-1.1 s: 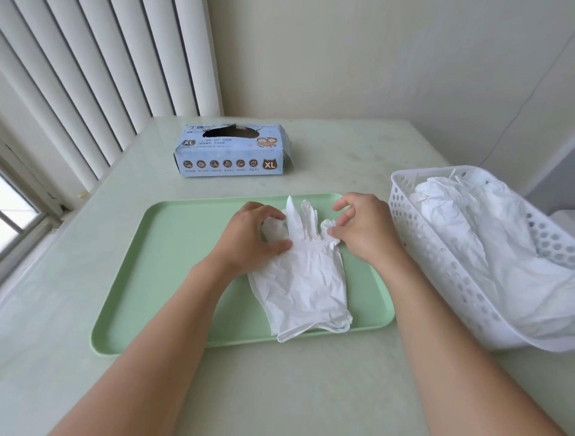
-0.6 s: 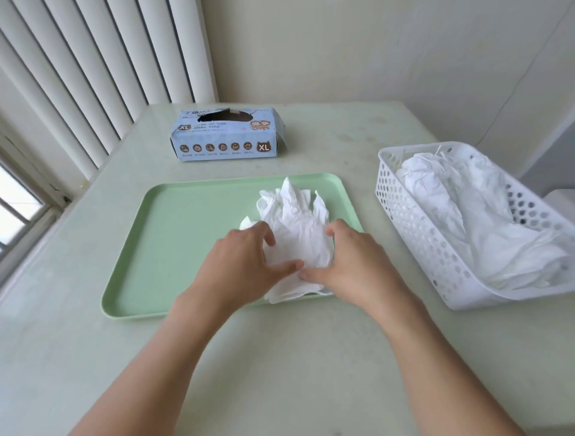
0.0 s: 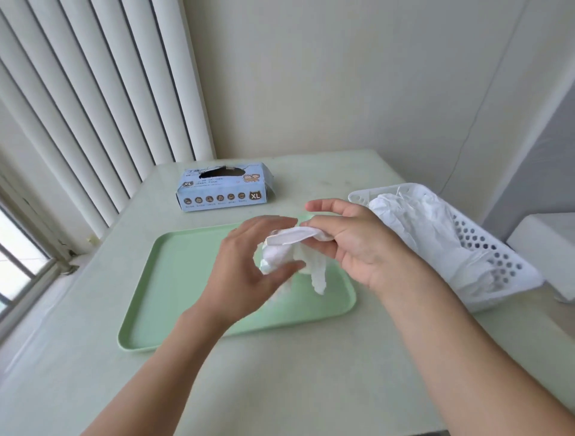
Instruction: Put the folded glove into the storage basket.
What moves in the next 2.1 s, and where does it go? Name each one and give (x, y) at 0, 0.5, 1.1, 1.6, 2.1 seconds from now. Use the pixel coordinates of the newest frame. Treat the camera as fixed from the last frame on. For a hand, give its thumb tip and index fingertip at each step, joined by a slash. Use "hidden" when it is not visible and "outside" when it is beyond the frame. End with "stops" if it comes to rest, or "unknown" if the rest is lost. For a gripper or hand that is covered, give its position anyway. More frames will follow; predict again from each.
white disposable glove: (293, 253) (384, 193) (441, 232) (431, 227) (435, 213)
left hand: (308, 265)/(299, 226) (400, 122)/(396, 129) (434, 233)/(410, 245) (423, 217)/(412, 224) (428, 216)/(411, 195)
right hand: (302, 227)/(303, 210) (410, 128)/(416, 131) (462, 244)/(464, 239) (429, 256)/(414, 224) (430, 241)/(405, 187)

